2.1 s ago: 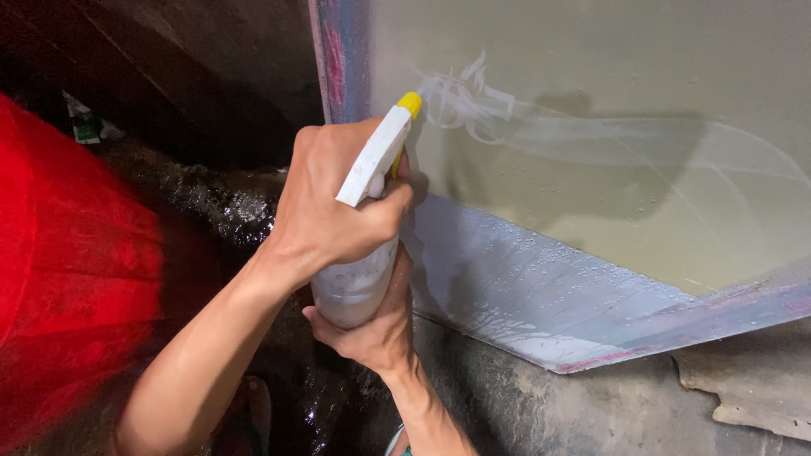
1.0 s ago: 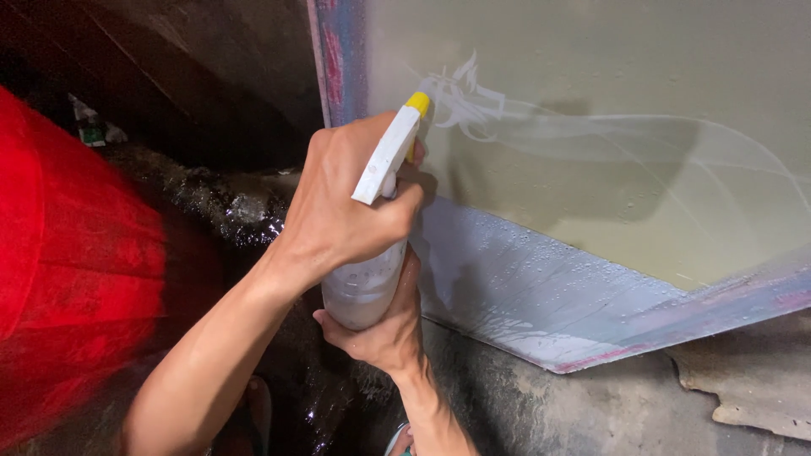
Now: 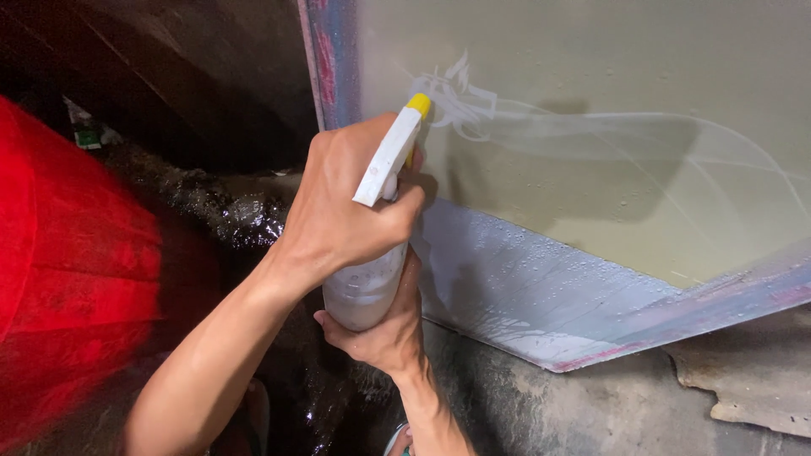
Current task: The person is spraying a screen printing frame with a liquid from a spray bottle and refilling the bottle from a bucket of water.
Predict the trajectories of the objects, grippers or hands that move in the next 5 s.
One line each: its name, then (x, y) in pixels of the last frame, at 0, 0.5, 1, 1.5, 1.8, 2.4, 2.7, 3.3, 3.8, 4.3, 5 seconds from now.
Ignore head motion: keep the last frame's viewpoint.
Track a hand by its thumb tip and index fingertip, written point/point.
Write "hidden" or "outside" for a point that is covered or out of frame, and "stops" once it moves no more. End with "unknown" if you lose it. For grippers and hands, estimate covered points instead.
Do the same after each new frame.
white spray bottle with yellow nozzle: (365, 270) (367, 273) (361, 274) (363, 277) (362, 284) (360, 289) (363, 289) (370, 290) (377, 290) (348, 268) (341, 261)
left hand: (404, 192)/(407, 181) (407, 199)/(408, 188) (398, 198)/(401, 187) (402, 205)/(398, 198) (393, 214)/(404, 193) (392, 216)/(387, 212) (397, 217)/(389, 215) (402, 223)/(411, 203) (419, 214)/(420, 202) (373, 185)/(377, 169) (366, 179)/(358, 178)
right hand: (319, 316)/(400, 240) (319, 319)/(400, 248) (317, 322)/(398, 245) (319, 327)/(395, 253) (319, 333)/(397, 253) (318, 340)/(390, 259) (321, 339)/(396, 259) (329, 338)/(404, 263) (333, 337)/(406, 271) (313, 326)/(393, 234) (308, 317)/(382, 228)

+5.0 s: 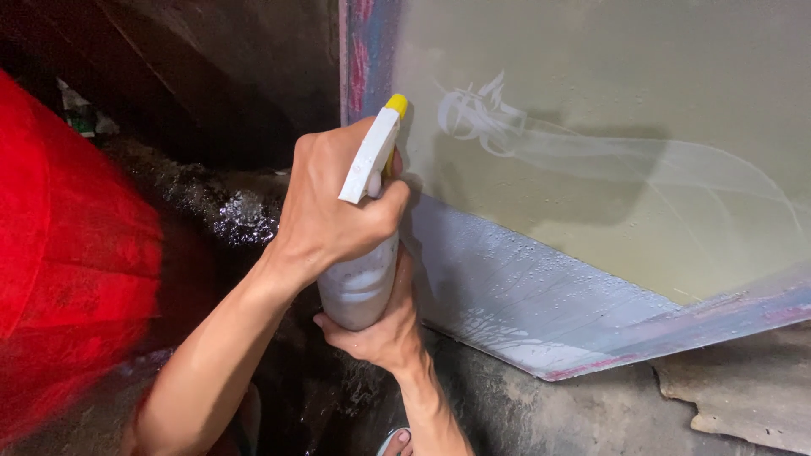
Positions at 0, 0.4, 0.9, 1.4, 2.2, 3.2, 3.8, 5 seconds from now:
white spray bottle with yellow nozzle: (359, 266) (364, 269) (366, 273) (367, 277) (368, 277) (385, 288) (389, 287) (397, 292)
left hand: (394, 187)/(385, 185) (398, 191)/(403, 183) (407, 198)/(412, 178) (405, 204)/(404, 193) (410, 198)/(396, 200) (424, 212)/(414, 206) (427, 212)/(432, 192) (442, 217)/(443, 208)
right hand: (318, 320)/(395, 233) (320, 321)/(399, 239) (321, 325)/(401, 244) (322, 328)/(395, 251) (321, 330)/(398, 254) (341, 342)/(413, 263) (345, 342)/(423, 256) (349, 345)/(424, 266)

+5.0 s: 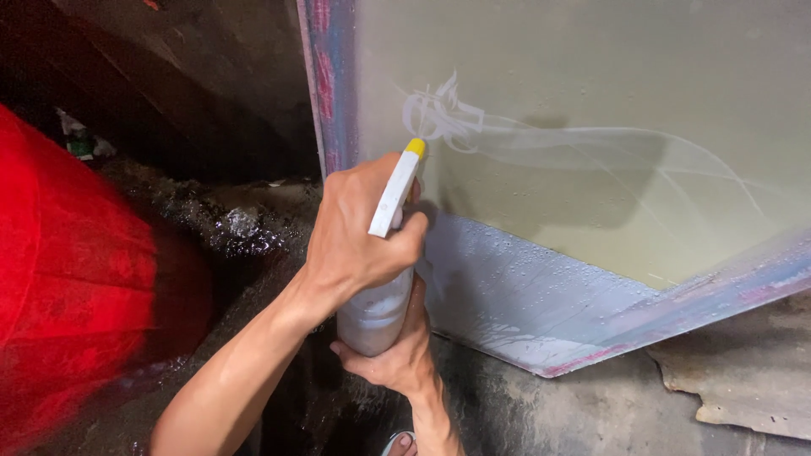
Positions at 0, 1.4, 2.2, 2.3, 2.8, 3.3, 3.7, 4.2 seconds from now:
left hand: (410, 215)/(411, 206) (410, 211)/(395, 210) (410, 216)/(404, 209) (416, 214)/(398, 215) (402, 212)/(393, 207) (401, 217)/(405, 194) (405, 203)/(391, 207) (403, 213)/(406, 195)

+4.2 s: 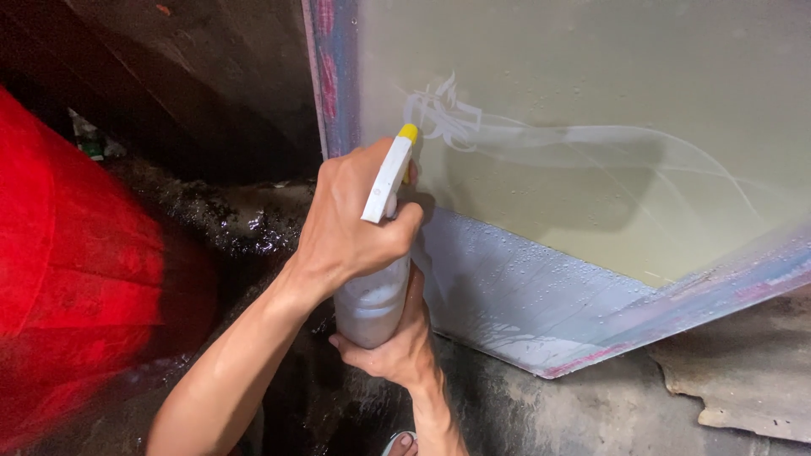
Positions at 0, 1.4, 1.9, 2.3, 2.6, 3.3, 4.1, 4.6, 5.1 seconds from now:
white spray bottle with yellow nozzle: (373, 282) (367, 276) (367, 278) (365, 277) (367, 275) (369, 275) (370, 285) (398, 305) (374, 290)
left hand: (404, 209)/(407, 191) (393, 203)/(395, 188) (392, 200)/(381, 198) (391, 205)/(394, 188) (394, 200)/(397, 184) (398, 194)/(390, 194) (421, 219)/(404, 183) (412, 385)/(396, 265) (407, 336)/(402, 228)
right hand: (335, 339)/(407, 258) (332, 337)/(407, 249) (330, 340)/(405, 250) (331, 341)/(403, 251) (331, 338)/(405, 252) (332, 336)/(406, 253) (333, 348)/(406, 253) (369, 296)/(429, 222) (384, 215)/(392, 191)

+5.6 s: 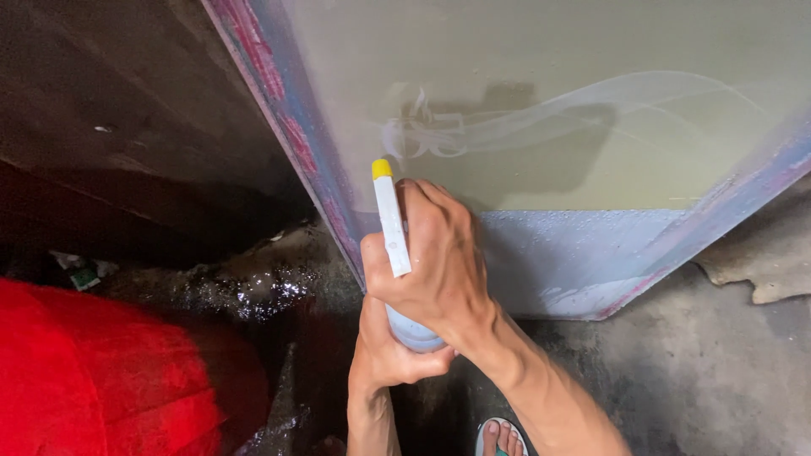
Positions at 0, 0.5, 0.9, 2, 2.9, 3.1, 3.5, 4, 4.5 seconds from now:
white spray bottle with yellow nozzle: (411, 315) (406, 309) (410, 313) (403, 312) (424, 322) (432, 321) (435, 320) (434, 324) (442, 321)
left hand: (454, 339)/(438, 295) (446, 337)/(422, 279) (453, 342)/(420, 273) (445, 338)/(419, 279) (466, 349)/(439, 279) (476, 351)/(448, 284) (479, 348)/(452, 292) (481, 354)/(453, 296) (485, 351)/(457, 275)
right hand: (391, 238)/(408, 235) (388, 231)/(405, 231) (390, 235)/(401, 230) (375, 235)/(389, 228) (401, 245)/(418, 245) (415, 243)/(427, 241) (412, 246)/(425, 239) (407, 252)/(425, 247) (421, 247)/(437, 247)

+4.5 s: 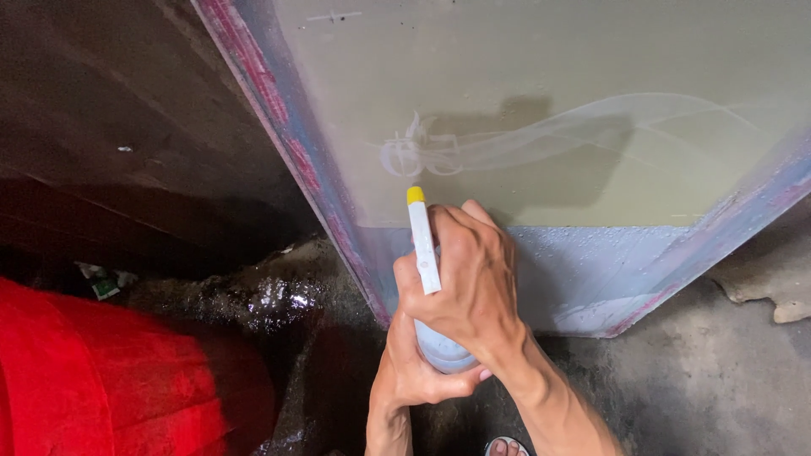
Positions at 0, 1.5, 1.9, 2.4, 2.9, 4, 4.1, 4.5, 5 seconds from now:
left hand: (485, 366)/(458, 288) (482, 359)/(453, 290) (481, 356)/(453, 290) (476, 352)/(453, 293) (477, 356)/(451, 289) (484, 363)/(464, 301) stops

